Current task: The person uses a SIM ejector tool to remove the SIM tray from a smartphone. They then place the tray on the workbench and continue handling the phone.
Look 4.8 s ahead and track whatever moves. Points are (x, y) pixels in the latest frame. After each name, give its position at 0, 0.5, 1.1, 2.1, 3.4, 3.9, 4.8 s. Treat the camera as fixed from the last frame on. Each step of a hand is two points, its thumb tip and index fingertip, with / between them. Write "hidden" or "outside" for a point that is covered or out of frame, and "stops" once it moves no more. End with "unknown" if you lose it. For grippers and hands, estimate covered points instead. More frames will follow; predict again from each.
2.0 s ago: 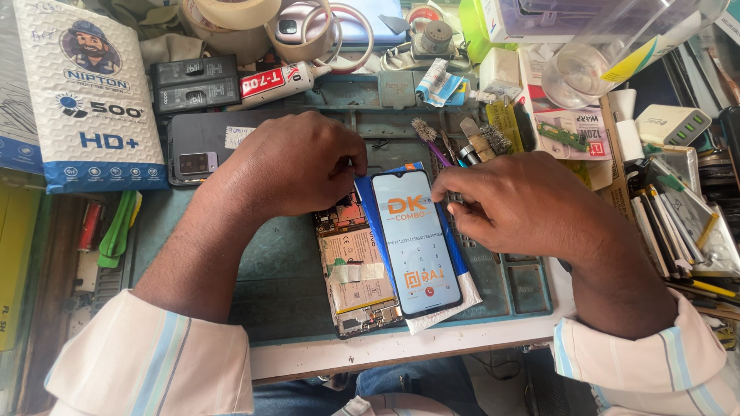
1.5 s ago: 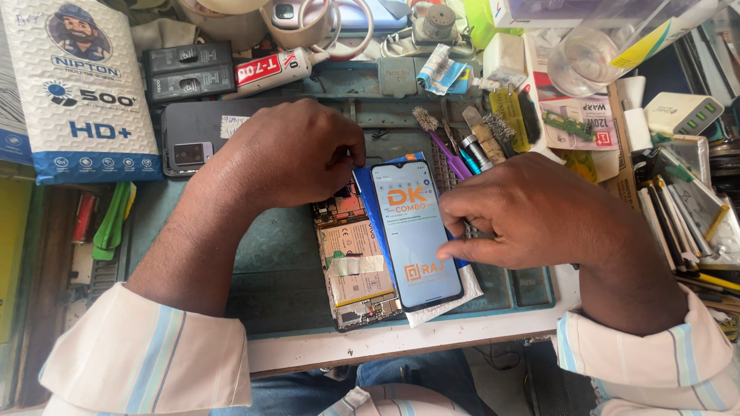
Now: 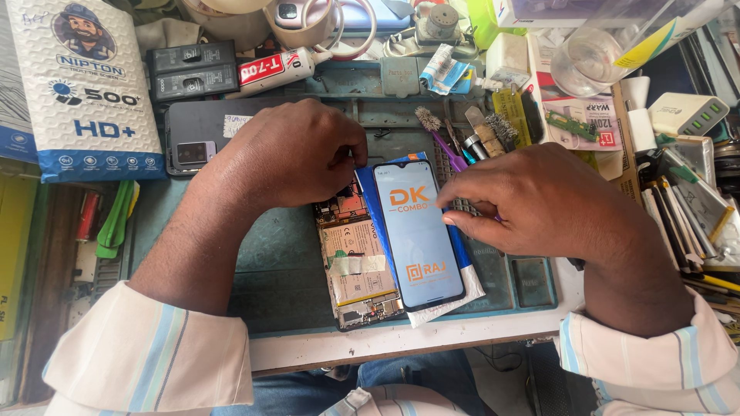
left hand: (344, 163)/(351, 159) (343, 165)/(350, 159) (344, 164)/(351, 160) (344, 162)/(351, 160) (353, 150)/(355, 153) (358, 130)/(354, 130) (320, 116)/(314, 107)
right hand: (455, 224)/(440, 203) (448, 251)/(475, 225) (453, 288)/(475, 247) (453, 289)/(472, 248) (463, 242)/(493, 217) (452, 215)/(481, 194) (424, 253)/(469, 196)

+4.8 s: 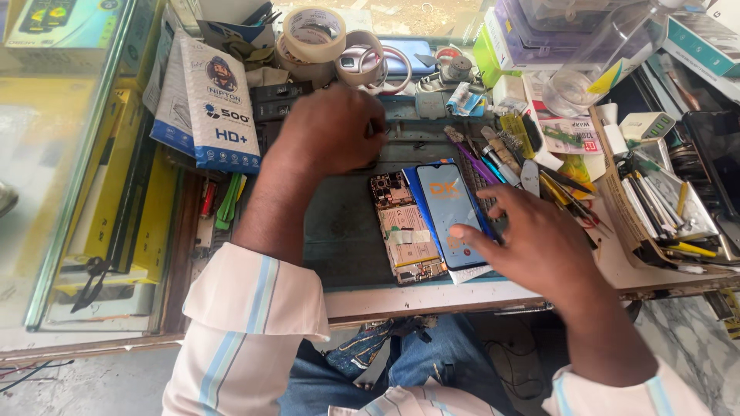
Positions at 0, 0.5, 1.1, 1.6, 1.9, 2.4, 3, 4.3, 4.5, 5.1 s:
opened phone chassis with exposed battery: (406, 228) (406, 228) (406, 228) (404, 226) (405, 227) (407, 227) (405, 226) (399, 222) (388, 211) (312, 146)
DK Combo phone screen on blue packet: (451, 215) (451, 215) (451, 215) (449, 214) (449, 213) (450, 212) (455, 213) (443, 197) (430, 181) (347, 109)
left hand: (378, 135)/(373, 130) (382, 148)/(379, 141) (402, 228)/(386, 143) (412, 306)/(386, 166) (409, 305)/(388, 169) (411, 303)/(391, 165) (410, 301)/(391, 160) (412, 288)/(377, 153) (404, 271)/(358, 137) (338, 200)/(278, 59)
right hand: (456, 232)/(486, 194) (452, 235)/(481, 191) (435, 247)/(479, 185) (421, 248)/(475, 185) (427, 243)/(473, 183) (427, 242)/(471, 183) (429, 240)/(472, 183) (422, 227)/(468, 156) (412, 212)/(456, 137) (330, 150)/(362, 52)

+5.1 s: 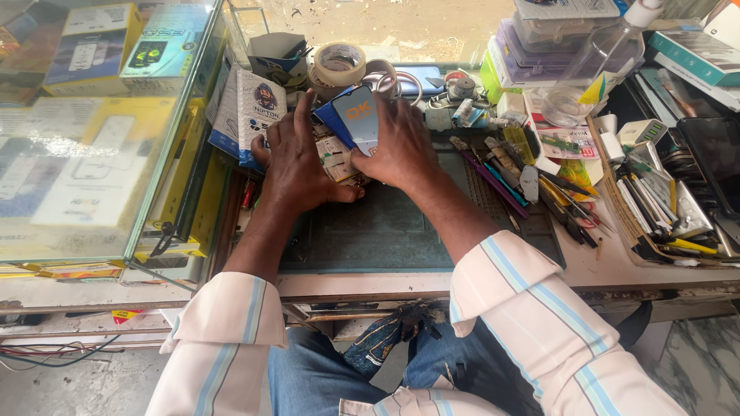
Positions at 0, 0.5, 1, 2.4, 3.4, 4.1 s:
blue Vivo smartphone: hidden hidden hidden hidden (92, 143) (76, 114)
left hand: (355, 201)/(309, 85) (351, 196)/(297, 85) (354, 198)/(292, 90) (368, 178)/(312, 122) (352, 167)/(336, 132) (155, 128)/(36, 109)
right hand: (349, 158)/(376, 79) (337, 151)/(360, 81) (335, 161)/(363, 91) (382, 169)/(377, 123) (392, 144)/(378, 108) (386, 129)/(384, 102)

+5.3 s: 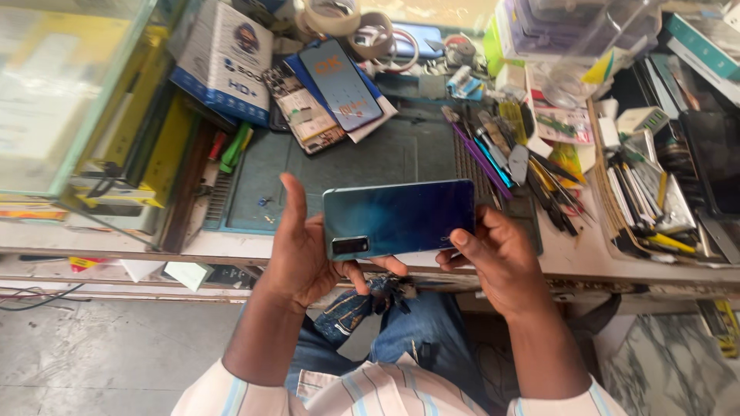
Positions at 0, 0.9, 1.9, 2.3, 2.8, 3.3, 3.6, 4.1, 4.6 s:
blue Vivo smartphone: (399, 218) (411, 263) (387, 287) (392, 301) (406, 315) (409, 318) (412, 324) (407, 313) (432, 288)
left hand: (297, 178)/(389, 199) (382, 320)/(388, 206) (356, 293)/(397, 231) (350, 283)/(421, 279) (375, 297)/(430, 307) (380, 298)/(435, 321) (386, 305)/(438, 328) (384, 298)/(434, 308) (448, 305)/(411, 233)
right hand: (456, 233)/(450, 224) (488, 287)/(470, 256) (444, 338)/(440, 310) (446, 303)/(452, 289) (441, 281)/(443, 263) (445, 276)/(447, 268) (442, 281)/(445, 287) (440, 288)/(450, 268) (455, 327)/(461, 267)

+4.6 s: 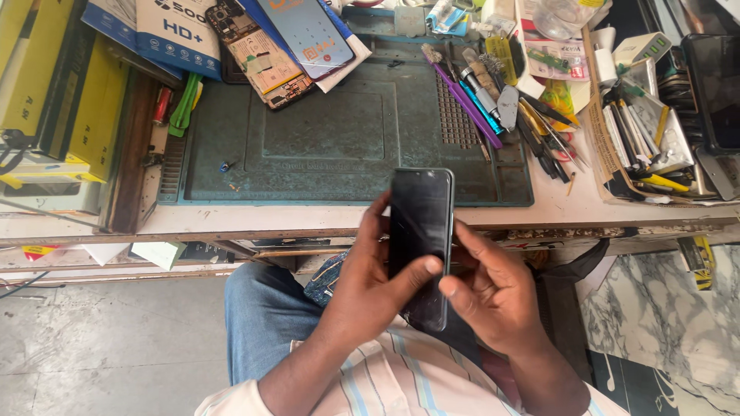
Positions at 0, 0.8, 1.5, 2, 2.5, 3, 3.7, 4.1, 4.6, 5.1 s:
blue Vivo smartphone: (420, 246) (412, 232) (422, 229) (415, 218) (416, 218) (411, 242) (386, 265) (346, 273) (345, 290) (358, 298)
left hand: (437, 262)/(394, 188) (414, 244)/(372, 183) (369, 225)/(378, 185) (351, 221)/(375, 177) (344, 219)/(376, 176) (424, 262)/(391, 182) (362, 252)/(414, 202) (328, 279)/(380, 213) (328, 289)/(383, 240) (345, 297)/(396, 252)
right hand: (446, 285)/(449, 222) (450, 257)/(455, 229) (474, 245)/(472, 221) (539, 230)/(471, 225) (540, 262)/(503, 245) (432, 321)/(432, 270) (543, 210)/(541, 204) (434, 277)/(449, 247) (412, 264)/(418, 246) (431, 257)/(422, 245)

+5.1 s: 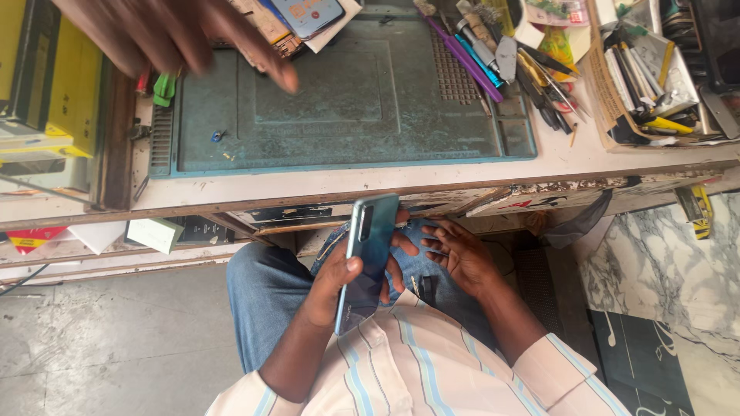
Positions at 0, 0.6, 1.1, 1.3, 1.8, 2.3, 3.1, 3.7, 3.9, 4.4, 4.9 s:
blue Vivo smartphone: (367, 261) (361, 258) (369, 246) (343, 214) (346, 192) (360, 192) (370, 189) (410, 242) (417, 249) (401, 258) (401, 262)
SIM ejector pin on a cord: hidden hidden (637, 278) (612, 298) hidden hidden (508, 175) (469, 235) (466, 244) (469, 244) (444, 248)
left hand: (355, 258)/(401, 215) (344, 252)/(397, 207) (378, 282)/(382, 192) (362, 262)/(348, 175) (371, 230)/(349, 164) (381, 229)/(356, 163) (409, 209)/(342, 140) (425, 271)/(403, 182) (433, 285)/(410, 186) (394, 255)/(398, 218) (401, 257)/(396, 222)
right hand: (434, 223)/(424, 212) (447, 268)/(442, 275) (643, 283)/(642, 281) (591, 292)/(604, 288) (539, 341)/(546, 347) (571, 319)/(572, 320) (526, 198)/(529, 173) (488, 252)/(489, 235) (485, 249)/(484, 235) (486, 248)/(486, 238) (453, 255)/(458, 242)

